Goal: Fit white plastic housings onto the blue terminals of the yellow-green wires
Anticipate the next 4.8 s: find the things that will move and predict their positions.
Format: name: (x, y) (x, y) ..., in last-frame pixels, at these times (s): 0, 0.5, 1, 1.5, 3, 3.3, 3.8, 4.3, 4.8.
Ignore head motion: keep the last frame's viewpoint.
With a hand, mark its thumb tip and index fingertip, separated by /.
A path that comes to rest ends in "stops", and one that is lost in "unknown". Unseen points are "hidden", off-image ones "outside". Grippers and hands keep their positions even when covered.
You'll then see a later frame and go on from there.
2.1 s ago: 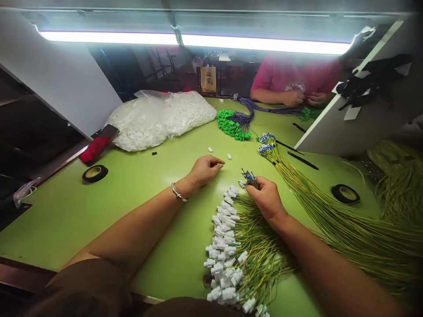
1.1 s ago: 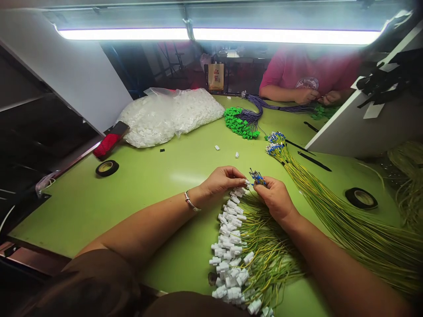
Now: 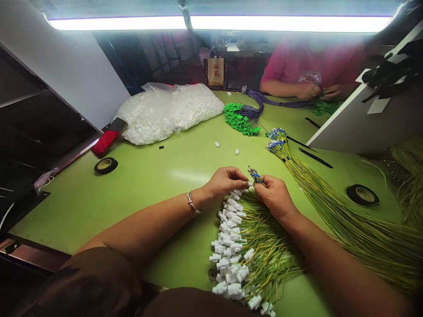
bunch of yellow-green wires with blue terminals: (256, 177) (266, 168) (266, 172) (267, 174) (260, 179) (260, 179) (264, 171) (258, 173) (267, 175)
small white plastic housing: (237, 151) (237, 151) (242, 155) (247, 170) (249, 177) (250, 177) stops
small white plastic housing: (217, 144) (217, 144) (217, 144) (217, 144) (217, 144) (217, 144) (217, 144) (218, 147) (239, 163)
left hand: (252, 184)/(246, 181) (242, 181)/(240, 178) (241, 154)/(241, 155) (246, 174)/(244, 171) (248, 178)/(244, 174) (250, 181)/(246, 176) (241, 187)/(244, 185) (217, 146)/(221, 146) (239, 164)/(238, 162)
right hand: (255, 186)/(255, 188) (261, 174)/(260, 177) (259, 179)/(261, 180) (260, 179)/(258, 180) (256, 182)/(262, 190) (256, 183)/(262, 189) (258, 177)/(261, 185) (256, 179)/(258, 182) (261, 180)/(266, 185)

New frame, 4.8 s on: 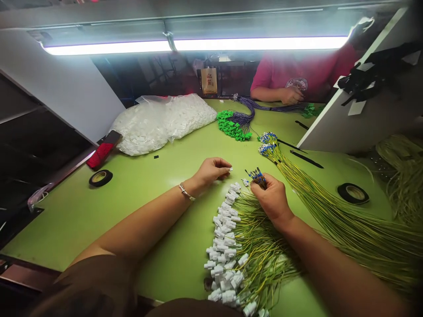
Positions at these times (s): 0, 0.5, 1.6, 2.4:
bunch of yellow-green wires with blue terminals: (258, 179) (258, 179) (250, 186) (251, 178)
small white plastic housing: (231, 169) (239, 180) (239, 183) hidden
left hand: (232, 170)/(231, 168) (241, 178)/(241, 177) (245, 183)/(241, 184) (253, 243)/(253, 221)
right hand: (254, 184)/(258, 189) (254, 185)/(259, 190) (248, 190)/(252, 194) (252, 184)/(260, 180)

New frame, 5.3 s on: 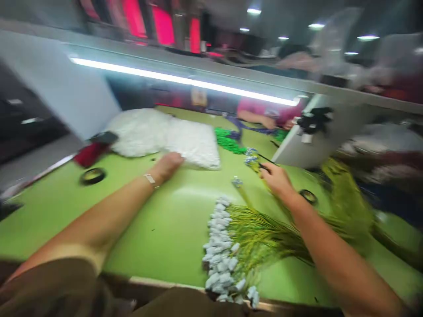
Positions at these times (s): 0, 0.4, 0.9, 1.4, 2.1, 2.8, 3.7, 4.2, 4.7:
clear bag of white housings: (192, 144) (180, 145) (179, 143) (175, 148) (175, 149) (174, 150) (173, 150) (178, 150) (181, 146)
thin black cutter: (264, 167) (206, 163) (209, 162) (200, 161) (181, 172) hidden hidden (245, 164) hidden
left hand: (185, 170)/(187, 163) (177, 174)/(177, 159) (162, 155)/(163, 158) (176, 173)/(179, 173) (172, 178)/(172, 176) (168, 175)/(169, 178) (171, 175)/(172, 180) (187, 172)/(186, 164) (190, 163)/(191, 163)
right hand: (260, 170)/(256, 168) (208, 165)/(211, 168) (211, 166)/(210, 165) (202, 164)/(206, 167) (188, 173)/(188, 174) unknown

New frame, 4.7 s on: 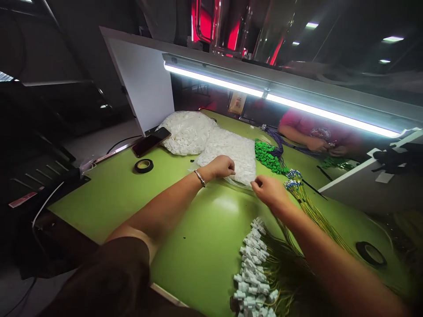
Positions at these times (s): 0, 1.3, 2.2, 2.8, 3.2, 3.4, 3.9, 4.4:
left hand: (233, 174)/(233, 174) (235, 171)/(233, 171) (233, 174)/(227, 173) (229, 152)/(226, 158) (234, 177)/(238, 163) (232, 177)/(238, 163) (226, 171)/(232, 159) (243, 187)/(241, 186)
right hand: (255, 184)/(258, 187) (229, 180)/(226, 177) (214, 180)/(213, 182) (214, 185)/(211, 186) (236, 187)/(233, 185) (242, 186)/(238, 183) (235, 184)/(231, 183) (295, 200)/(292, 200)

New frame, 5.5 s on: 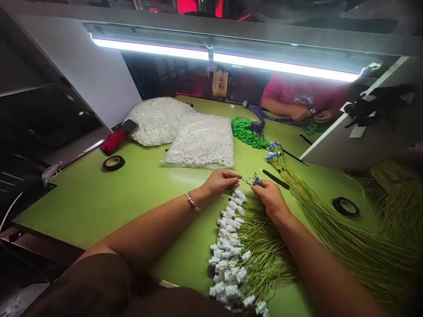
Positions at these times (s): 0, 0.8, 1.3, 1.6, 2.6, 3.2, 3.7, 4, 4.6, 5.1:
bunch of yellow-green wires with blue terminals: (257, 181) (259, 186) (256, 189) (252, 191) (255, 190) (252, 190) (251, 191) (254, 189) (254, 184) (257, 186)
small white plastic housing: (238, 180) (236, 180) (241, 184) (245, 188) (246, 191) (246, 193) (246, 193) (247, 191) (243, 186) (243, 186)
small white plastic housing: hidden hidden hidden hidden hidden (215, 179) (215, 179) (215, 179) (215, 179) (232, 183)
left hand: (243, 181)/(241, 178) (242, 181)/(243, 177) (244, 188)/(243, 175) (245, 188)/(243, 184) (246, 188)/(242, 188) (249, 191)/(243, 189) (247, 195)/(243, 192) (247, 194)/(243, 192) (230, 179)/(230, 182) (234, 185)/(234, 185)
right hand: (253, 187)/(255, 190) (252, 189)/(251, 190) (252, 192)/(255, 199) (250, 195)/(255, 201) (251, 193)/(254, 198) (250, 194)/(252, 198) (248, 195)/(250, 199) (250, 193)/(254, 198) stops

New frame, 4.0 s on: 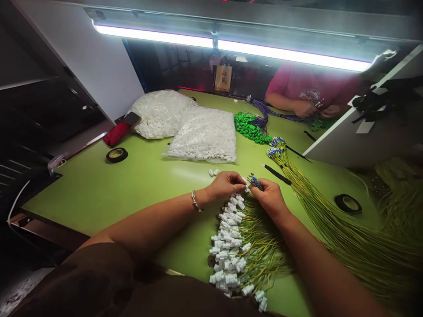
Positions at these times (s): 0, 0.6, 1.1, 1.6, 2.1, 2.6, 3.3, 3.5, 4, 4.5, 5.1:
small white plastic housing: (216, 173) (216, 173) (233, 177) (245, 183) (246, 181) (248, 182) (247, 180) (247, 180) (247, 183) (247, 181) (246, 180)
left hand: (248, 188)/(245, 186) (231, 173)/(231, 176) (235, 179)/(235, 179) (247, 180)/(245, 180) (246, 183)/(244, 179) (249, 185)/(244, 181) (248, 182)/(243, 179) (248, 182)/(244, 179) (248, 180)/(243, 179) (247, 182)/(245, 181) (245, 184)/(243, 182)

